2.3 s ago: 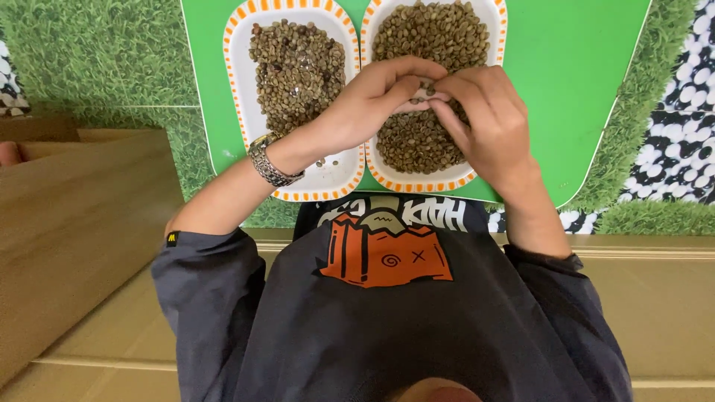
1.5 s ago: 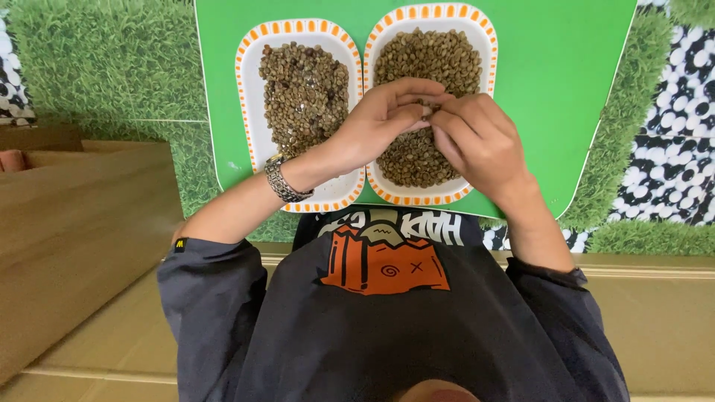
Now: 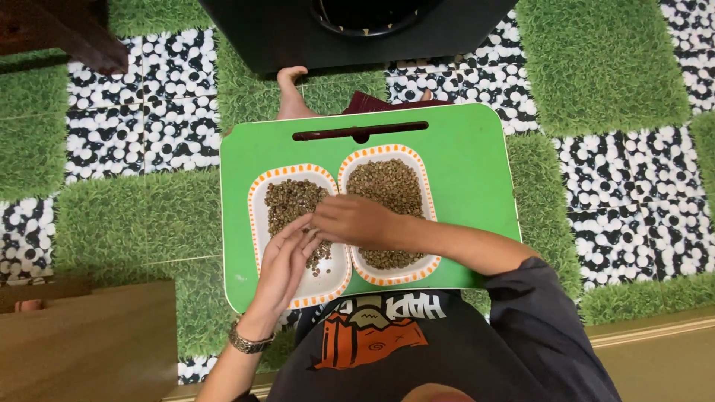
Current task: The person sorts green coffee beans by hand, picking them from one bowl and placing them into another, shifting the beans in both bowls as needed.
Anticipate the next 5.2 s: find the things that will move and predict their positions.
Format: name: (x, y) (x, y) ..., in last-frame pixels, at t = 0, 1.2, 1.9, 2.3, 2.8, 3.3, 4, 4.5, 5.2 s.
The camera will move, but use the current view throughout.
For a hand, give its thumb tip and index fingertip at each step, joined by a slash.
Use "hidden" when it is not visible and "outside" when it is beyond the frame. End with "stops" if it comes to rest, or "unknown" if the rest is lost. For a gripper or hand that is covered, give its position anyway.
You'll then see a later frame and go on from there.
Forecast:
small handful of green coffee beans: (312, 227) (354, 224) (366, 224) (373, 222) (391, 226) hidden hidden hidden hidden
pile of mixed dark and green coffee beans: (295, 205) (295, 205) (295, 205) (295, 205) (295, 205) (297, 223) (296, 232) (273, 212) (290, 227)
left hand: (298, 234)/(312, 214) (345, 228)/(360, 210) (354, 224)/(368, 212) (356, 230)/(366, 211) (368, 239)/(384, 210) (288, 218)/(283, 206) (305, 203)/(303, 197) (298, 202)/(306, 198) (302, 207)/(308, 204)
right hand: (320, 228)/(315, 220) (361, 228)/(366, 231) (375, 230)/(372, 230) (379, 225)/(373, 221) (395, 235)/(398, 223) (379, 233)/(379, 206) (369, 227)/(368, 208) (363, 213)/(365, 202) (364, 217)/(365, 208)

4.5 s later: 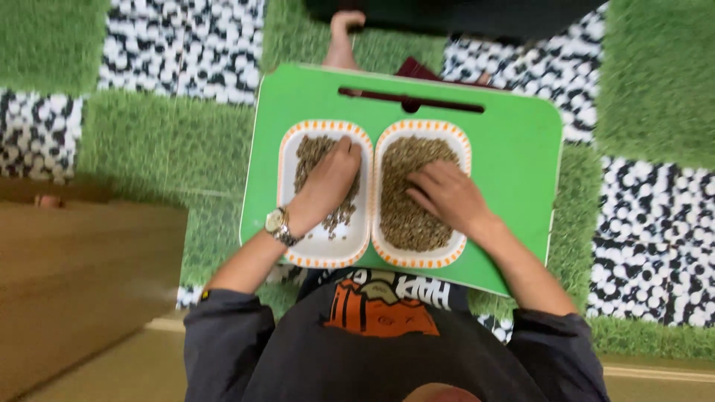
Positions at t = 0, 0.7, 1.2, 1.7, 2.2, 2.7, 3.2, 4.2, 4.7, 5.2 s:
pile of mixed dark and green coffee beans: (318, 168) (333, 186) (326, 180) (333, 192) (332, 188) (327, 198) stops
left hand: (344, 162)/(353, 160) (349, 169)/(355, 167) (405, 201)/(420, 197) (366, 179)/(350, 167) (333, 179)/(347, 163) (338, 169)/(341, 171) (327, 159)/(340, 163) (332, 177)/(343, 170) (325, 167)/(332, 155) (312, 170)/(319, 155)
right hand: (409, 188)/(412, 177) (411, 192)/(414, 182) (424, 179)/(425, 173) (422, 180)/(424, 177) (419, 182)/(420, 176) (418, 190)/(420, 184) (416, 188)/(416, 183) (418, 0)/(442, 1) (322, 161)/(318, 149) (321, 170)/(318, 163)

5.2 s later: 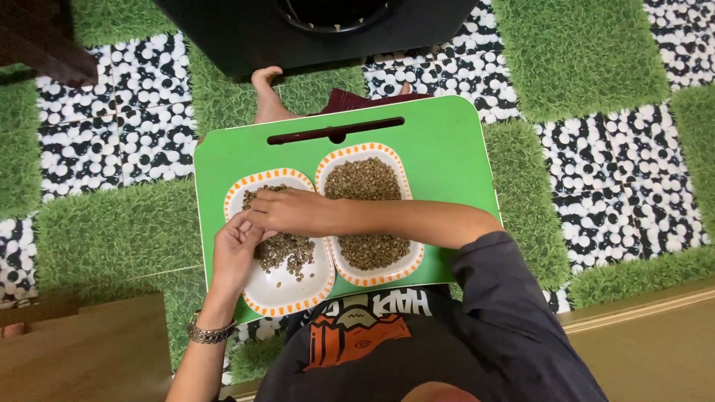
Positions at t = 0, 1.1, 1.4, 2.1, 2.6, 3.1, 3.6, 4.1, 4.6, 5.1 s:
left hand: (258, 226)/(262, 210) (262, 229)/(265, 212) (264, 229)/(268, 213) (262, 232)/(269, 217) (263, 232)/(270, 217) (265, 231)/(278, 220) (258, 233)/(271, 212) (261, 235)/(274, 209) (265, 238)/(278, 214) (262, 237)/(280, 213)
right hand: (265, 224)/(260, 218) (266, 230)/(270, 222) (268, 233)/(274, 226) (265, 238)/(271, 225) (268, 236)/(271, 223) (275, 236)/(277, 222) (358, 212)/(365, 206) (375, 210)/(382, 207) (375, 207)/(378, 202) (372, 209)/(378, 208)

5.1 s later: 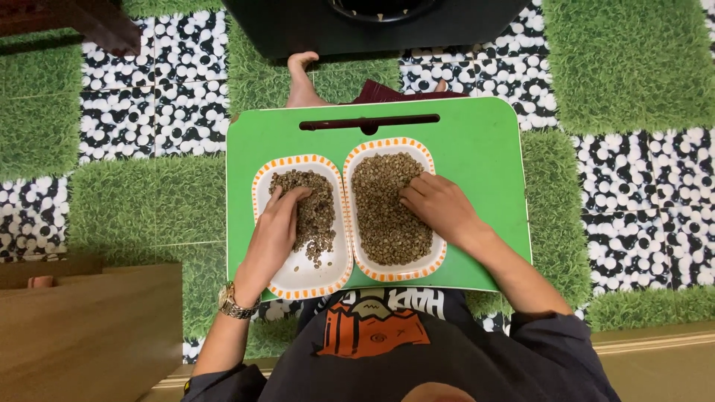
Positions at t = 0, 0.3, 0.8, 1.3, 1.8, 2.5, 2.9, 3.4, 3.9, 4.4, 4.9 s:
left hand: (291, 210)/(311, 188) (297, 207)/(313, 187) (377, 220)/(410, 202) (393, 213)/(409, 199) (317, 205)/(306, 176) (294, 201)/(296, 177) (287, 202)/(294, 180) (292, 192)/(296, 183) (306, 188)/(303, 180) (299, 190)/(304, 182) (313, 207)/(327, 191)

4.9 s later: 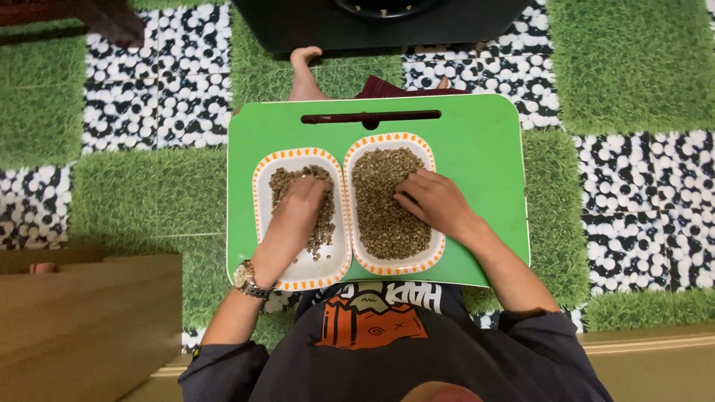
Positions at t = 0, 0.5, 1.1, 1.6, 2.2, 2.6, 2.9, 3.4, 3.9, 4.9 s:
left hand: (313, 201)/(328, 185) (371, 236)/(396, 216) (317, 222)/(296, 193) (313, 223)/(290, 196) (306, 222)/(290, 187) (304, 223)/(290, 186) (299, 210)/(294, 184) (300, 213)/(299, 195) (309, 219)/(303, 206) (305, 220)/(299, 213)
right hand: (395, 194)/(400, 192) (397, 193)/(401, 190) (356, 198)/(343, 179) (334, 183)/(315, 166) (331, 192)/(307, 186) (329, 187)/(307, 185) (317, 192)/(303, 189) (312, 199)/(307, 189) (328, 201)/(325, 195) (330, 199)/(325, 193)

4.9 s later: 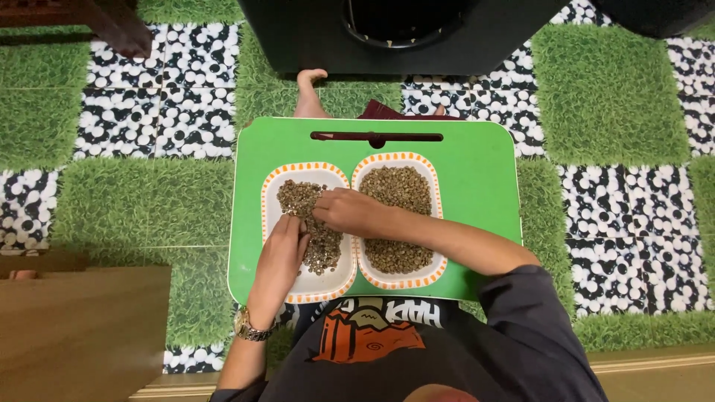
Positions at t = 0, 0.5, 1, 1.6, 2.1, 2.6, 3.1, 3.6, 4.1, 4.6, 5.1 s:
pile of mixed dark and green coffee beans: (314, 227) (313, 227) (308, 232) (306, 233) (312, 233) (300, 219) (300, 219) (314, 235) (309, 235) stops
left hand: (308, 240)/(302, 234) (303, 236)/(303, 229) (298, 236)/(297, 230) (293, 238)/(294, 233) (302, 238)/(300, 228) (370, 242)/(372, 240) (355, 234)/(351, 229) (311, 234)/(306, 226) (299, 237)/(300, 232) (288, 236)/(293, 226) (290, 234)/(293, 226)
right hand: (329, 221)/(325, 214) (324, 221)/(320, 216) (327, 228)/(323, 220) (323, 227)/(314, 221) (319, 223)/(320, 219) (402, 232)/(405, 224) (408, 232)/(409, 229) (426, 185)/(429, 178) (406, 198)/(406, 193) (339, 227)/(332, 217) (339, 223)/(331, 218)

